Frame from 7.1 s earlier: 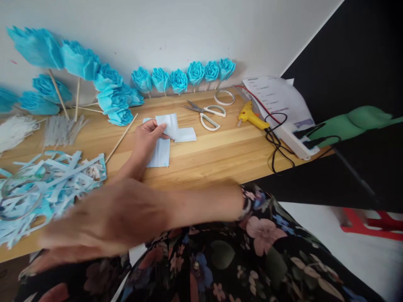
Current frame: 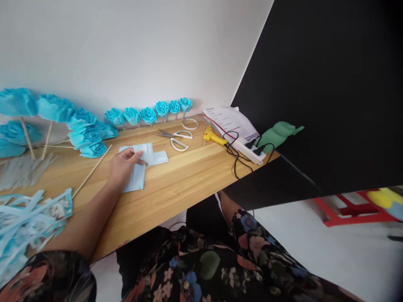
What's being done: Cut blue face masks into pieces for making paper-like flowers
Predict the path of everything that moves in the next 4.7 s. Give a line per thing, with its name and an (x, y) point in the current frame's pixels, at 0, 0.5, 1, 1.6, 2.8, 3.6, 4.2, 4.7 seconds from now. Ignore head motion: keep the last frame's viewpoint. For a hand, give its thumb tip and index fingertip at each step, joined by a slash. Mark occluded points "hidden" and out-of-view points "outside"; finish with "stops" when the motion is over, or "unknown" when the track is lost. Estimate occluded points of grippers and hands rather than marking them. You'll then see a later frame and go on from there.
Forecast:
white-handled scissors: (173, 138) (173, 138) (173, 138) (173, 138) (164, 143) (161, 151) (158, 153) (158, 149)
folded pale blue face mask piece: (144, 154) (145, 155) (144, 153) (145, 153) (125, 144) (120, 142) (128, 144) (130, 142)
left hand: (144, 152)/(141, 157) (145, 152)/(141, 158) (143, 152)/(139, 157) (144, 153)/(139, 159) (124, 143)/(123, 141) (118, 143)/(116, 141) (129, 143)/(128, 141) (130, 143)/(128, 141)

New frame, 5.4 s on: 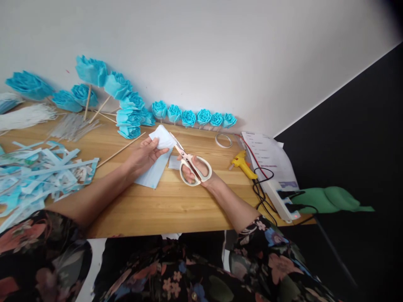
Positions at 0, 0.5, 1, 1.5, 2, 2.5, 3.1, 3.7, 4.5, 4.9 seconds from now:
folded pale blue face mask piece: (162, 138) (159, 142) (156, 141) (157, 140) (163, 147) (163, 147) (161, 146) (159, 145) (164, 151) (164, 150)
left hand: (162, 139)/(161, 138) (164, 141)/(162, 142) (162, 140)/(160, 144) (162, 140)/(161, 143) (171, 150)/(169, 151) (171, 149)/(168, 151) (169, 148)/(167, 149) (166, 145)/(165, 147) (173, 153)/(169, 161) (171, 151)/(169, 157)
right hand: (194, 156)/(178, 161) (193, 157)/(174, 165) (188, 155)/(171, 167) (187, 156)/(172, 167) (186, 157)/(173, 165) (188, 156)/(173, 163) (187, 159)/(173, 164) (188, 161)/(169, 158) (189, 163)/(169, 157) (189, 160)/(170, 152)

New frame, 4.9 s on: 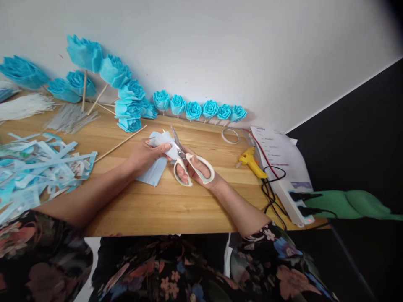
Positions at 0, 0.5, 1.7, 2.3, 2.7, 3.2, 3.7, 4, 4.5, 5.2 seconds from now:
left hand: (173, 146)/(171, 152) (173, 146)/(170, 152) (170, 137)/(169, 146) (168, 137)/(168, 146) (168, 135)/(166, 147) (168, 137)/(170, 140) (166, 134)/(168, 140) (170, 140)/(170, 143) (176, 148)/(176, 151) (174, 147)/(175, 150)
right hand: (193, 156)/(172, 147) (191, 158)/(174, 142) (190, 149)/(172, 156) (193, 151)/(174, 155) (192, 148)/(173, 156) (193, 154)/(174, 150) (191, 158)/(170, 149) (191, 158)/(171, 149) (191, 158)/(171, 148) (190, 160)/(174, 139)

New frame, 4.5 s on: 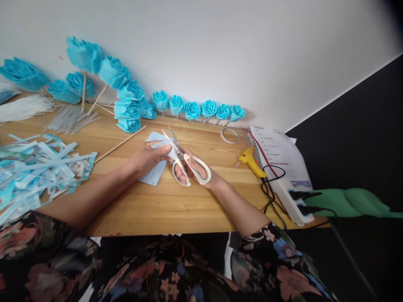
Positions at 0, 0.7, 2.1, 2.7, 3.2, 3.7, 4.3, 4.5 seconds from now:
white-handled scissors: (183, 156) (183, 156) (214, 147) stops
folded pale blue face mask piece: (167, 148) (167, 150) (169, 151) (174, 148) (197, 134) (184, 149) (179, 147) (177, 147)
left hand: (175, 148)/(175, 151) (174, 146)/(174, 150) (175, 144)/(176, 149) (174, 145)/(166, 154) (172, 148)/(168, 153) (167, 145)/(170, 151) (167, 140)/(175, 136) (175, 148)/(174, 145)
right hand: (190, 157)/(170, 147) (189, 159)/(173, 139) (196, 144)/(192, 147) (177, 146)/(183, 155) (200, 135)/(198, 140) (185, 150)/(178, 145) (181, 150)/(180, 151) (179, 151)/(178, 153)

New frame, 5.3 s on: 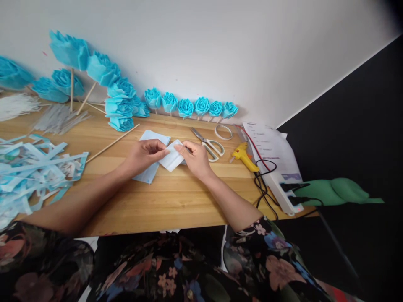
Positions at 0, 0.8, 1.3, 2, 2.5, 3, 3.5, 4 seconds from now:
folded pale blue face mask piece: (172, 156) (173, 154) (168, 151) (168, 154) (174, 149) (178, 145) (182, 150) (176, 156)
left hand: (171, 152)/(165, 155) (172, 150)/(166, 155) (168, 145)/(166, 146) (168, 146)/(163, 152) (172, 153)/(164, 160) (172, 152)/(168, 156) (176, 180)/(182, 167) (176, 184)/(181, 166)
right hand: (174, 145)/(181, 155) (177, 144)/(175, 145) (179, 143)/(178, 148) (173, 148)/(172, 150) (180, 142)/(178, 145) (187, 136)/(185, 139) (185, 143)/(185, 145) (178, 151)/(178, 154)

